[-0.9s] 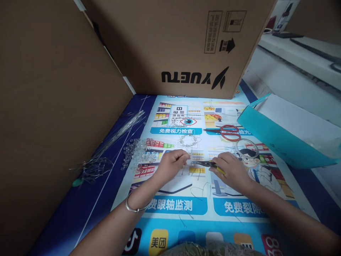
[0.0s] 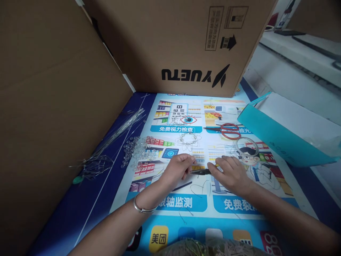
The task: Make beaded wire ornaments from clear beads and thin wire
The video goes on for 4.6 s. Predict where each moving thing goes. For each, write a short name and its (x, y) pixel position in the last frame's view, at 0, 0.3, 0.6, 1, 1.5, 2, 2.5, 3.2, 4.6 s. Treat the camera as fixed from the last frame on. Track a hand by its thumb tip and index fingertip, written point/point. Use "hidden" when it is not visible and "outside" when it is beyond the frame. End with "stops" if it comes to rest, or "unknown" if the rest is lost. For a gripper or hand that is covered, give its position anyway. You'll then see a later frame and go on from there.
yellow-handled pliers: (209, 171) (209, 171) (209, 171) (209, 171) (209, 172) (209, 173) (209, 175) (210, 176) (212, 160)
short thin wire piece: (192, 166) (192, 166) (192, 166) (192, 166) (192, 167) (192, 167) (193, 168) (195, 172) hidden
left hand: (195, 156)/(196, 165) (195, 156)/(197, 165) (195, 157)/(197, 165) (195, 157)/(196, 166) (195, 158)/(195, 166) (195, 158)/(196, 164) (195, 161)/(196, 166) (197, 167)/(200, 166) (191, 187)/(192, 187)
right hand: (215, 168)/(210, 166) (215, 168)/(210, 167) (215, 168)/(210, 166) (215, 168)/(210, 166) (214, 169)/(210, 166) (214, 171)/(210, 168) (214, 174)/(210, 172) (208, 179)/(207, 175) (213, 163)/(210, 157)

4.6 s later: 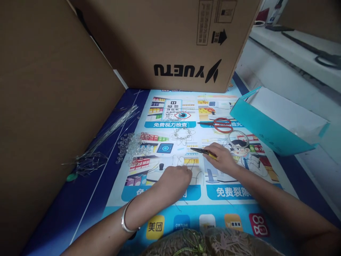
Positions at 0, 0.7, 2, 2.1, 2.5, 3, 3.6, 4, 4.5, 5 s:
yellow-handled pliers: (206, 152) (207, 152) (211, 150) (211, 153) (205, 165) (208, 159) (207, 156) (207, 159) stops
short thin wire piece: hidden (189, 167) (194, 164) (194, 162) (195, 163) (197, 160) (187, 153) (187, 156) stops
left hand: (186, 178)/(186, 178) (186, 174)/(185, 175) (188, 172)/(191, 174) (189, 170)/(191, 171) (193, 164)/(198, 163) (196, 158)/(198, 160) (183, 146)/(184, 149) (184, 147)/(185, 151) (185, 148)/(186, 153) (185, 149)/(186, 154)
right hand: (206, 155)/(204, 150) (207, 156)/(204, 150) (208, 154)/(205, 152) (207, 157)/(205, 157) (201, 169)/(203, 171) (203, 164)/(204, 166) (209, 159)/(207, 151) (211, 159)/(206, 154) (213, 158)/(206, 155) (213, 157)/(207, 155)

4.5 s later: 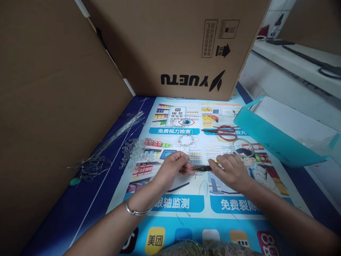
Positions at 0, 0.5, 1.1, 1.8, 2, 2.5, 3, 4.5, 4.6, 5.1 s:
yellow-handled pliers: (210, 168) (210, 169) (210, 169) (211, 171) (211, 172) (209, 166) (207, 173) stops
left hand: (188, 156)/(189, 161) (189, 156)/(189, 162) (189, 156)/(190, 161) (191, 161)/(192, 166) (191, 161)/(192, 166) (188, 155)/(188, 160) (191, 158)/(189, 166) (193, 161)/(191, 169) stops
right hand: (217, 167)/(209, 163) (217, 166)/(210, 163) (215, 168)/(211, 165) (209, 176)/(209, 172) (209, 175)/(209, 171) (210, 170)/(208, 162) (212, 172)/(208, 167) (213, 170)/(209, 168) (212, 171)/(208, 168) (212, 176)/(208, 171)

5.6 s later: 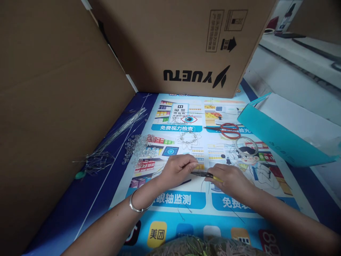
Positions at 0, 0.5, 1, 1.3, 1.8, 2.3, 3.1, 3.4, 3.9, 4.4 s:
yellow-handled pliers: (209, 175) (208, 165) (211, 159) stops
short thin wire piece: (194, 169) (180, 152) (184, 164) hidden hidden hidden hidden hidden hidden hidden
short thin wire piece: (205, 182) (205, 182) (205, 182) (205, 182) (206, 181) (207, 180) (197, 158) (195, 153) (189, 153) (194, 154)
left hand: (196, 163)/(197, 166) (181, 147)/(182, 150) (182, 162)/(181, 164) (193, 172)/(190, 171) (199, 184)/(203, 180) (197, 185)/(202, 184) (194, 156)/(198, 154) (193, 153)/(196, 153) (188, 149)/(191, 150) (192, 152)/(194, 154)
right hand: (208, 180)/(208, 174) (210, 168)/(210, 162) (212, 162)/(211, 156) (212, 162)/(210, 156) (212, 163)/(210, 156) (212, 163)/(210, 157) (214, 162)/(211, 156) stops

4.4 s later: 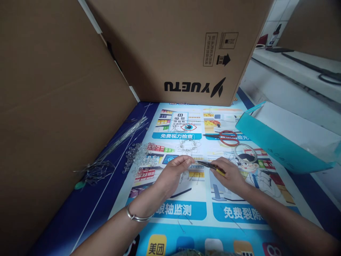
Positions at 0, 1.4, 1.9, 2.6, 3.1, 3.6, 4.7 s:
yellow-handled pliers: (213, 166) (210, 175) stops
short thin wire piece: (193, 162) (192, 171) stops
left hand: (191, 160)/(194, 162) (192, 161)/(192, 167) stops
right hand: (214, 170)/(211, 164) (219, 174)/(209, 169) (219, 173)/(209, 170) (217, 173)/(211, 169) (218, 172)/(211, 169) (218, 172)/(211, 169) (215, 176)/(212, 172)

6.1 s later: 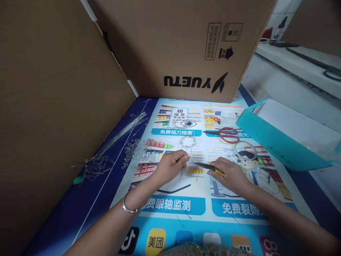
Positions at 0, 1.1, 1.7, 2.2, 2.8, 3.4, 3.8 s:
yellow-handled pliers: (210, 167) (208, 176) (208, 176) (208, 178) stops
short thin wire piece: (187, 163) (190, 170) (191, 173) (191, 173) (192, 173) (195, 172) (194, 176)
left hand: (188, 157)/(188, 164) (193, 161)/(194, 167) (197, 164)/(195, 173) (197, 164)/(195, 173) (198, 164)/(194, 175) (195, 165)/(193, 173) (197, 168)/(198, 173)
right hand: (211, 172)/(210, 166) (210, 180)/(209, 169) (212, 177)/(208, 170) (214, 175)/(208, 171) (215, 173)/(208, 172) (213, 178)/(208, 173) (207, 185)/(207, 177)

